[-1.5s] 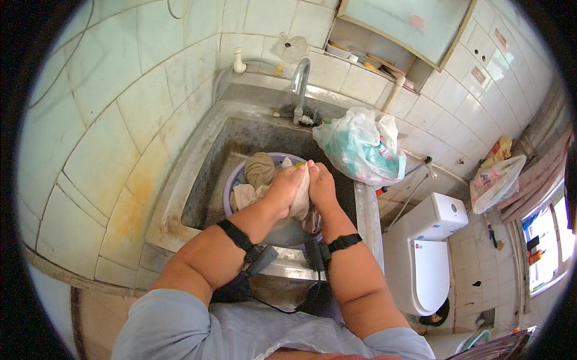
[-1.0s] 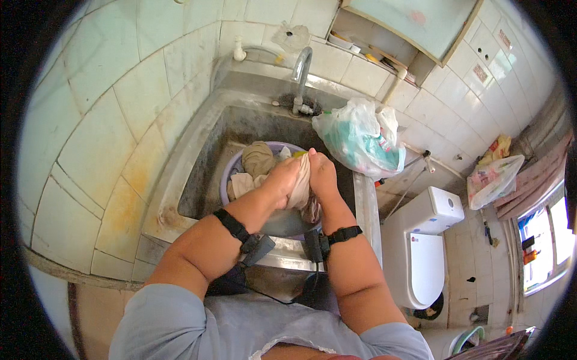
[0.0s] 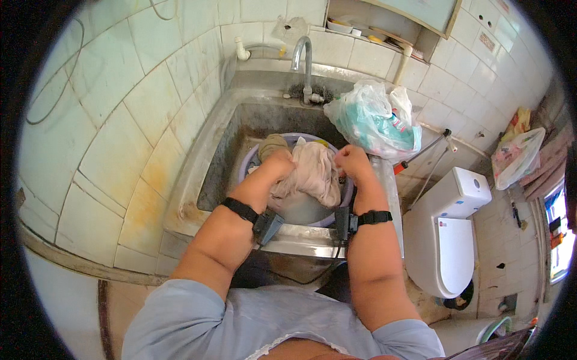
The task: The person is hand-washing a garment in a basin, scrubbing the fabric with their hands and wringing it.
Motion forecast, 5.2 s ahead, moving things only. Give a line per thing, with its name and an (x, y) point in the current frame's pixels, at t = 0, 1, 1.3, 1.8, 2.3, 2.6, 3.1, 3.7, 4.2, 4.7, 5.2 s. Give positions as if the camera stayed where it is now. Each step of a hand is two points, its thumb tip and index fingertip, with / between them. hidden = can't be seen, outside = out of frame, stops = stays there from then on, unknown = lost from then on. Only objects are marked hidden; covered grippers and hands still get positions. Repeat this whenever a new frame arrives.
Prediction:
beige garment: (308, 173) (299, 168) (299, 166) (300, 151) (288, 175) (289, 178) (289, 177) (295, 162) (297, 168) (295, 167) (300, 172)
left hand: (298, 168)/(288, 170) (272, 129)/(269, 130) (266, 128)/(264, 129) (242, 98)/(244, 99) (260, 150)/(253, 147) (262, 178)/(260, 155) (259, 161)/(255, 156) (265, 116)/(261, 115) (292, 140)/(293, 126) (316, 178)/(324, 170) (313, 208)/(322, 204)
right hand: (334, 159)/(337, 153) (325, 188)/(333, 186) (341, 151)/(344, 154) (370, 133)/(366, 132) (323, 174)/(328, 176) (321, 180)/(326, 180) (330, 153)/(329, 154) (346, 134)/(348, 137) (339, 142)/(340, 144) (330, 172)/(333, 175) (333, 160)/(337, 161)

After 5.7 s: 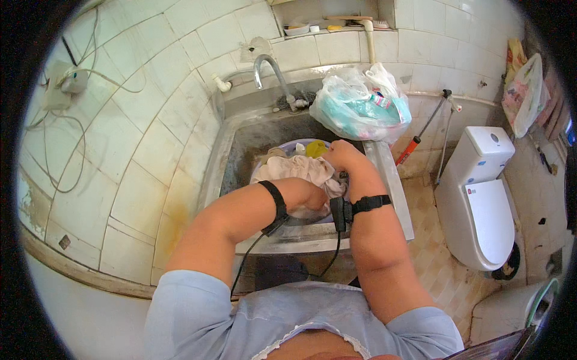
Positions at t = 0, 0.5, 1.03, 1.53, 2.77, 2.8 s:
beige garment: (302, 173) (298, 166) (309, 163) (317, 173) (313, 169) (313, 170)
left hand: (317, 208)/(319, 204) (278, 132)/(290, 129) (285, 143)/(293, 139) (303, 149)/(317, 148) (288, 147)/(300, 148) (288, 147)/(299, 148)
right hand: (326, 157)/(331, 158) (313, 137)/(314, 146) (316, 144)/(318, 143) (310, 147)/(320, 151) (273, 237)/(293, 245) (271, 237)/(292, 244)

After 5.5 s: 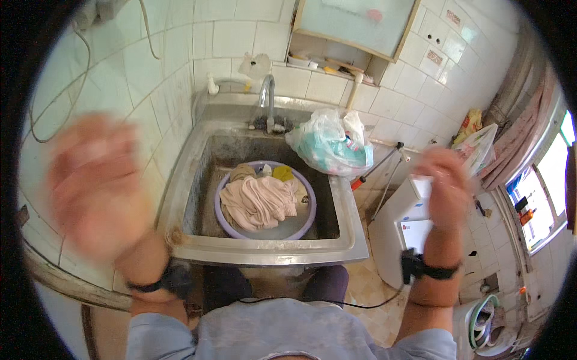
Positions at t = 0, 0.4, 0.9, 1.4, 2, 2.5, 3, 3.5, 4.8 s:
beige garment: (259, 202) (280, 198) (282, 190) (283, 198) (294, 202) (280, 186) (276, 194) (280, 200) (283, 202)
right hand: (429, 184)/(425, 180) (303, 190)/(307, 184) (287, 173)/(290, 165) (311, 215)/(299, 209) (306, 191)/(302, 188) (288, 171)/(289, 171) (275, 172)/(282, 171) (285, 167)/(290, 174) (285, 168)/(293, 175)

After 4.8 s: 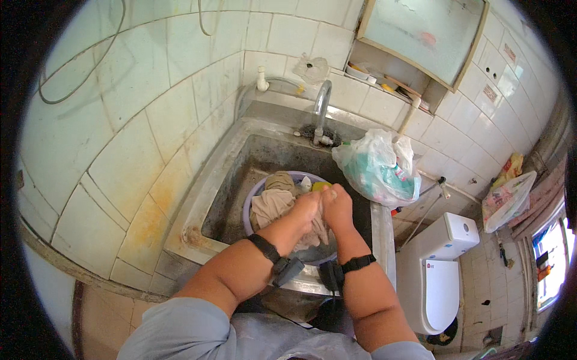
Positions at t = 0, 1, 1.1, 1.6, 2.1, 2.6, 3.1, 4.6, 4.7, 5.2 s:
beige garment: (313, 222) (311, 209) (314, 206) (312, 201) (313, 200) (326, 202) (312, 191) (311, 218) (314, 220) (320, 218)
left hand: (319, 192)/(327, 194) (318, 181)/(318, 184) (312, 174)/(311, 174) (296, 164)/(299, 163) (309, 169)/(315, 166) (325, 195)/(326, 192) (261, 149)/(264, 153) (313, 183)/(323, 189) (314, 183)/(325, 190) (322, 183)/(332, 192)
right hand: (322, 189)/(328, 197) (350, 181)/(340, 188) (347, 182)/(339, 188) (335, 195)/(343, 187) (324, 203)/(326, 188) (348, 182)/(343, 173) (375, 182)/(370, 178) (321, 190)/(328, 192) (321, 188)/(327, 191) (331, 187)/(336, 191)

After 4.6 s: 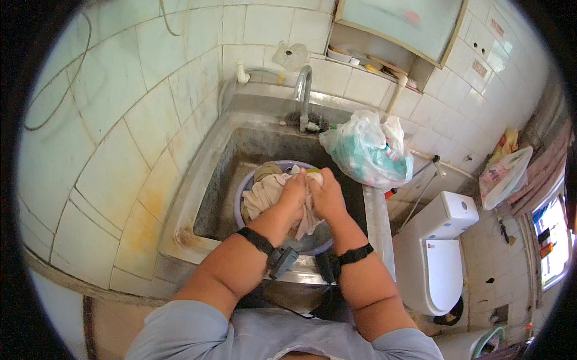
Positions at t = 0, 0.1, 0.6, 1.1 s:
left hand: (304, 171)/(316, 176) (305, 171)/(318, 177) (313, 170)/(325, 178) (304, 198)/(295, 189)
right hand: (312, 177)/(320, 178) (313, 176)/(320, 178) (323, 174)/(329, 177) (347, 172)/(345, 177)

